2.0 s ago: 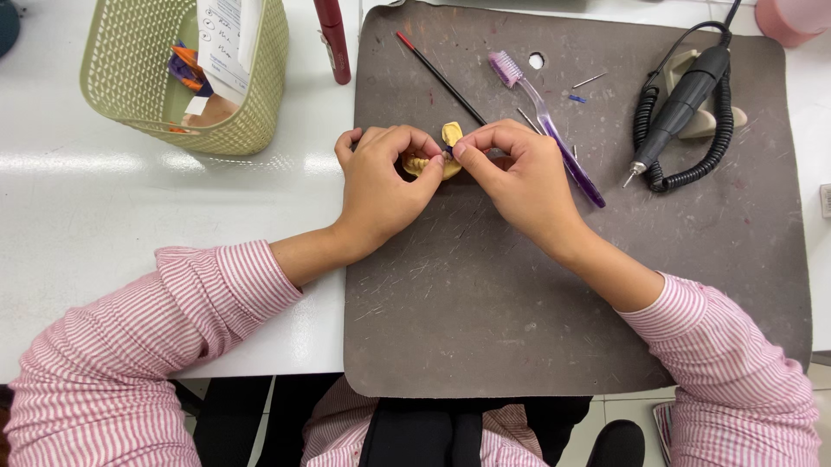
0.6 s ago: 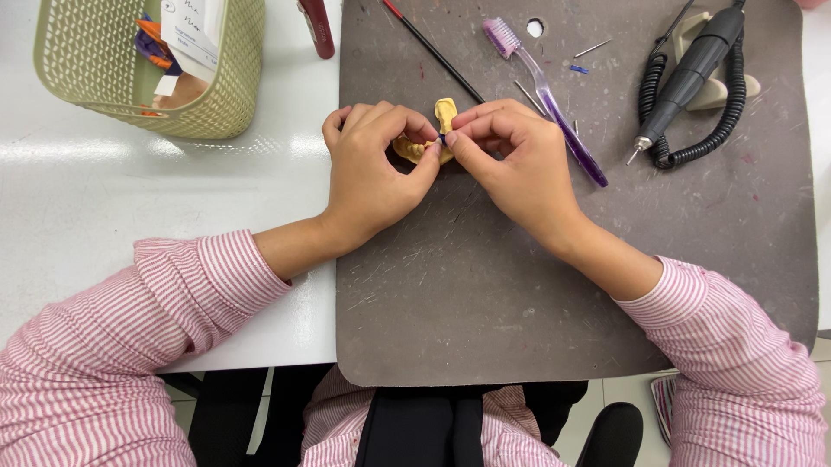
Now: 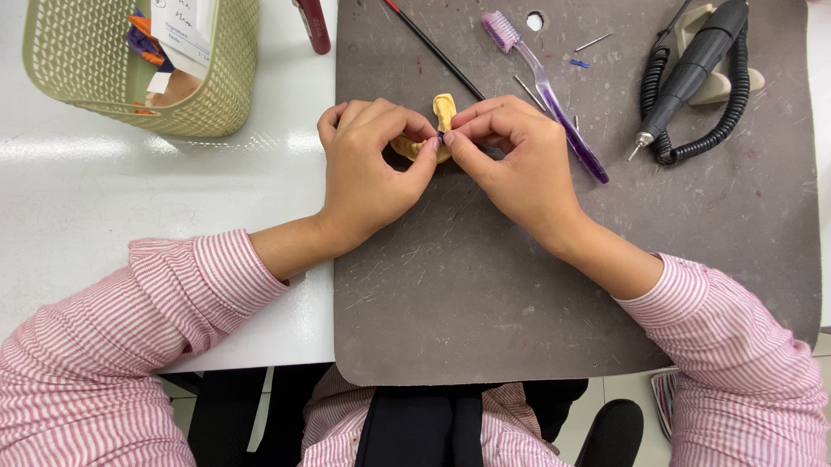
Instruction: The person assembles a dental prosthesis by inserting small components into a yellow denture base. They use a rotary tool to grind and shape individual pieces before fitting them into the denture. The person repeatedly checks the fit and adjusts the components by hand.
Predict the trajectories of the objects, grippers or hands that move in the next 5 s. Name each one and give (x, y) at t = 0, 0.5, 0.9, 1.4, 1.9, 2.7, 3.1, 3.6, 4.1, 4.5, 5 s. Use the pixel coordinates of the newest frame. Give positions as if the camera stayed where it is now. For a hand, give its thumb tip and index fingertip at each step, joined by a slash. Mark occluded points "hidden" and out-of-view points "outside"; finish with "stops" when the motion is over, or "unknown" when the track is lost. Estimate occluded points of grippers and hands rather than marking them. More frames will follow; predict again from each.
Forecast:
small dark blue paper scrap: (441, 136) (443, 142) (453, 147) (446, 136) (442, 138) (446, 143) (448, 145) (449, 145) (454, 130) stops
right hand: (453, 136)/(454, 134) (452, 149)/(453, 143) (461, 156)/(460, 149) (455, 141)/(452, 136) (452, 144)/(450, 136) (451, 154)/(450, 144) (452, 155)/(455, 148) (455, 155)/(456, 149) (461, 139)/(459, 131) (468, 145)/(467, 132) (467, 143)/(464, 135)

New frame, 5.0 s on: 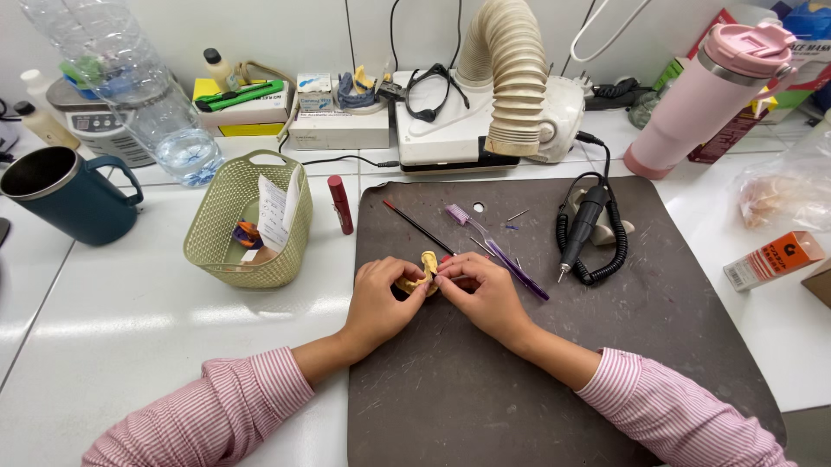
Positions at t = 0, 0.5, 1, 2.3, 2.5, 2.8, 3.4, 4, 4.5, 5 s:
tiny dental crown: hidden hidden hidden hidden hidden hidden hidden (432, 280) (424, 272) (454, 318)
left hand: (425, 287)/(418, 282) (425, 287)/(420, 282) (423, 285)/(419, 282) (428, 286)/(422, 286) (429, 287)/(425, 284) (425, 287)/(422, 280) (429, 284)/(423, 284) (428, 286)/(425, 284) (422, 278)/(422, 273) (447, 326)/(450, 316)
right hand: (441, 283)/(438, 279) (441, 281)/(440, 279) (440, 282)/(438, 281) (439, 284)/(440, 284) (439, 285)/(439, 282) (440, 286)/(440, 283) (440, 286)/(441, 280) (461, 271)/(476, 263) (428, 285)/(430, 266) (547, 236)/(602, 188)

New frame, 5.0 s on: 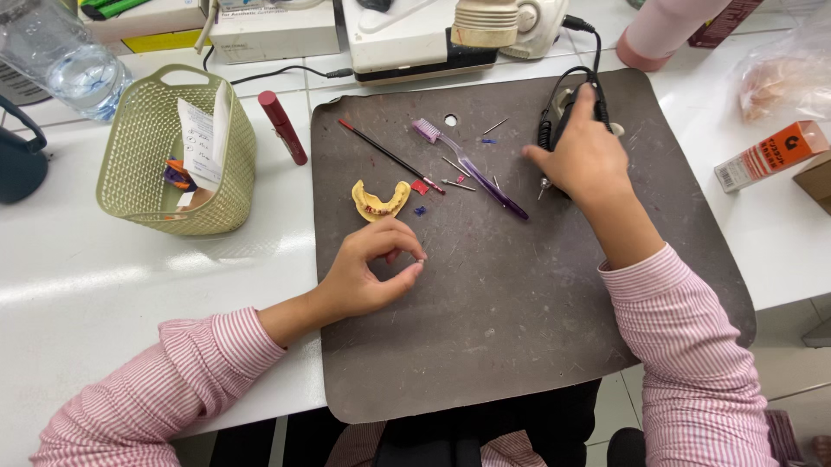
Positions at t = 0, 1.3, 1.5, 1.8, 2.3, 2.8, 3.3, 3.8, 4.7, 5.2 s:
black corded rotary handpiece: (573, 125) (585, 10) (578, 13) (596, 37) (772, 305) (533, 434) (511, 431) (506, 432) (509, 434) (512, 429)
tiny dental crown: (423, 261) (434, 269) (436, 270) (419, 255) (417, 316) (439, 337) (437, 346) (434, 343) stops
left hand: (416, 271)/(418, 259) (425, 279)/(425, 272) (428, 281)/(426, 273) (415, 263)/(414, 258) (412, 323)/(414, 315) (433, 345)/(438, 338) (431, 352)/(435, 348) stops
right hand: (527, 155)/(592, 91) (559, 25)/(569, 22) (556, 21)/(566, 17) (590, 6)/outside (823, 314)/(684, 280) (469, 368)/(492, 350) (447, 363)/(473, 361) (441, 364)/(465, 363) (443, 361)/(466, 360) (448, 364)/(467, 356)

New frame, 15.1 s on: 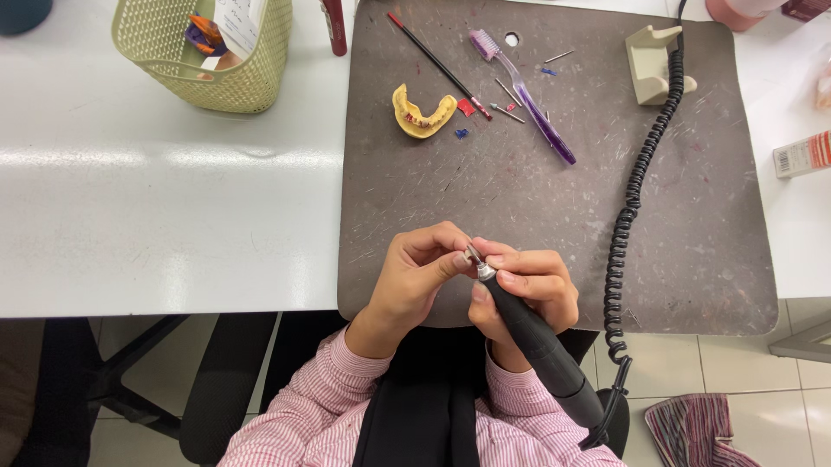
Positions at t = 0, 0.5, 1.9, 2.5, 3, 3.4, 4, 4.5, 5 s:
black corded rotary handpiece: (541, 345) (538, 348) (570, 338) (560, 332) (555, 330) (556, 330) (554, 337) stops
tiny dental crown: (467, 254) (465, 254) (458, 235) (464, 248) (463, 248) (465, 251) (462, 256) (465, 255) (445, 255)
left hand: (467, 258)/(471, 257) (464, 257)/(469, 258) (453, 244)/(451, 235) (463, 252)/(457, 242) (460, 251)/(458, 239) (459, 254)/(461, 238) (458, 255)/(467, 246) (466, 260)/(460, 246) (446, 257)/(444, 243)
right hand: (478, 277)/(505, 275) (476, 281)/(502, 279) (514, 279)/(539, 270) (492, 278)/(518, 266) (490, 283)/(514, 267) (490, 282)/(515, 269) (490, 293)/(514, 279) (492, 282)/(516, 268) (493, 283)/(519, 268)

